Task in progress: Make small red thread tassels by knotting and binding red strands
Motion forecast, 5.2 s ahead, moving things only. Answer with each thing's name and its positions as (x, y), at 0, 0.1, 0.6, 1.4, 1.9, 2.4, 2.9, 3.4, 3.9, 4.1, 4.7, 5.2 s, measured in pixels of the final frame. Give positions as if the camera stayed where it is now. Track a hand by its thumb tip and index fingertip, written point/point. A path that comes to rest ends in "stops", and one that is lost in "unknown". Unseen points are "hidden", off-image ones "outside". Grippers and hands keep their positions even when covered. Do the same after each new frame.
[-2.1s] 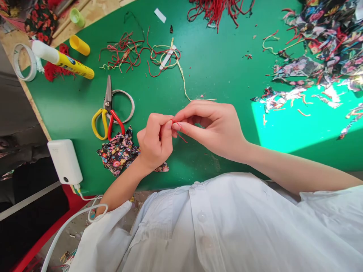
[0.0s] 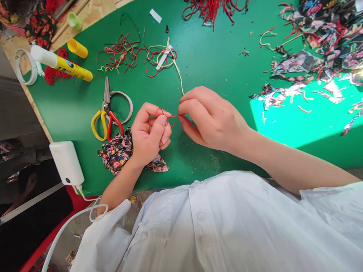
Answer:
small red thread tassel: (164, 122) (164, 121) (157, 123) (166, 111) (164, 120) (151, 119) (173, 136) (177, 138) (174, 131) (174, 132) (170, 134) (168, 134)
left hand: (166, 115)/(167, 120) (165, 113)/(166, 118) (156, 108)/(162, 108) (148, 108)/(150, 114) (147, 101)/(146, 109) (138, 107)/(142, 114) (180, 122)/(180, 123) (185, 128)/(183, 130) (175, 119)/(175, 118) (175, 121)/(171, 119) (170, 127)/(161, 120) (165, 125)/(161, 116)
right hand: (175, 114)/(182, 122) (180, 112)/(180, 121) (175, 134)/(178, 143) (192, 117)/(195, 127) (185, 112)/(191, 121) (179, 112)/(189, 121) (180, 124)/(188, 121) (176, 113)/(189, 121) (174, 130)/(183, 129) (176, 134)/(182, 130) (174, 130)/(175, 124) (170, 132)/(173, 121)

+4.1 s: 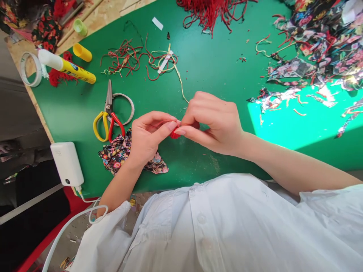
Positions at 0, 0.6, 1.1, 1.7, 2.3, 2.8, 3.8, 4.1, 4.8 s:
small red thread tassel: (175, 133) (172, 135) (170, 134) (169, 135) (167, 135) (171, 131) (169, 130) (168, 119) (171, 144)
left hand: (176, 122)/(173, 120) (171, 128)/(163, 121) (167, 126)/(163, 117) (168, 126)/(163, 121) (169, 127)/(165, 124) (174, 125)/(172, 120) (166, 121)/(163, 115) (152, 116)/(154, 111) (173, 128)/(168, 124)
right hand: (177, 134)/(183, 131) (176, 130)/(176, 125) (172, 132)/(174, 122) (170, 139)/(177, 128) (169, 130)/(171, 126) (172, 125)/(179, 125) (178, 120)/(177, 118) (181, 121)/(181, 119) (178, 130)/(180, 124)

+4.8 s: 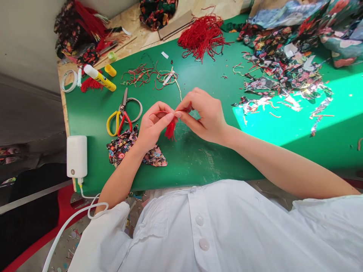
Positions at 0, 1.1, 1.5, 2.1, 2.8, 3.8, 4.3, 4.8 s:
small red thread tassel: (171, 128) (172, 132) (174, 127) (169, 123) (167, 130) (168, 129) (172, 124) (160, 117)
left hand: (173, 113)/(170, 115) (178, 123)/(174, 127) (178, 116)/(179, 123) (176, 111)/(177, 124) (178, 113)/(172, 122) (179, 114)/(175, 122) (178, 114)/(176, 128) (162, 102)/(159, 116)
right hand: (176, 112)/(178, 115) (173, 119)/(176, 121) (178, 103)/(184, 107) (184, 99)/(179, 105) (176, 118)/(165, 106) (187, 112)/(182, 116) (182, 108)/(184, 116) (144, 83)/(144, 85)

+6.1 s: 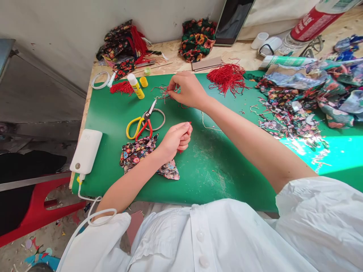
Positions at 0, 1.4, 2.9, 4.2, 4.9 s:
small red thread tassel: (188, 131) (187, 132) hidden hidden (194, 140)
red thread strand: (166, 92) (203, 58) (155, 84) (204, 78) (204, 138)
left hand: (190, 122)/(188, 133) (191, 122)/(188, 133) (192, 124)/(191, 134) (197, 120)/(190, 135) (202, 128)/(198, 139)
right hand: (169, 90)/(169, 91) (197, 66)/(200, 66) (158, 87)/(156, 83) (200, 75)/(213, 77) (207, 137)/(205, 137)

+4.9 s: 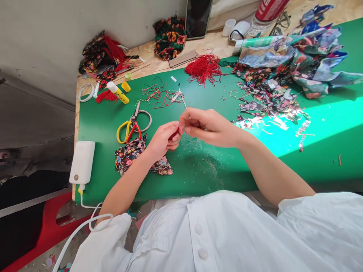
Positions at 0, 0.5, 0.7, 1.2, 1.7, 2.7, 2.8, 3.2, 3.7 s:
small red thread tassel: (176, 134) (179, 137) (183, 134) (184, 131) (182, 132) (183, 129) (183, 129) (183, 129) (188, 132)
left hand: (181, 121)/(180, 132) (187, 128)/(184, 139) (189, 127)/(181, 139) (189, 124)/(179, 139) (186, 124)/(179, 137) (189, 124)/(183, 137) (189, 125)/(180, 137) (188, 126)/(179, 138) (192, 131)/(182, 143)
right hand: (185, 129)/(183, 130) (190, 131)/(199, 131) (190, 130)/(195, 131) (187, 125)/(187, 129) (184, 128)/(192, 133) (186, 125)/(194, 131) (186, 125)/(194, 131) (187, 126)/(191, 129) (184, 126)/(190, 130)

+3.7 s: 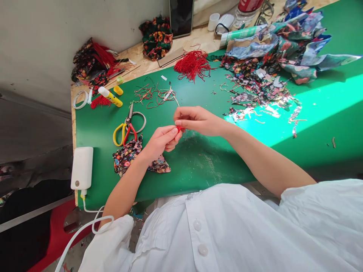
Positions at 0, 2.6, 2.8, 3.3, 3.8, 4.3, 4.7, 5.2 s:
small red thread tassel: (179, 128) (164, 123) (166, 124) (171, 124) (176, 125) (176, 131) (173, 125) (164, 122)
red thread strand: (178, 125) (171, 119) (173, 120) (175, 124) (177, 128) (178, 133) (179, 130) (174, 125)
left hand: (182, 127)/(175, 140) (163, 115)/(163, 127) (166, 117)/(165, 130) unknown
right hand: (174, 123)/(181, 126) (168, 127)/(168, 131) (169, 132)/(167, 137) (173, 125)/(178, 130) (174, 118)/(179, 123) (174, 129)/(181, 128) (173, 128)/(171, 126) (169, 121)/(173, 124)

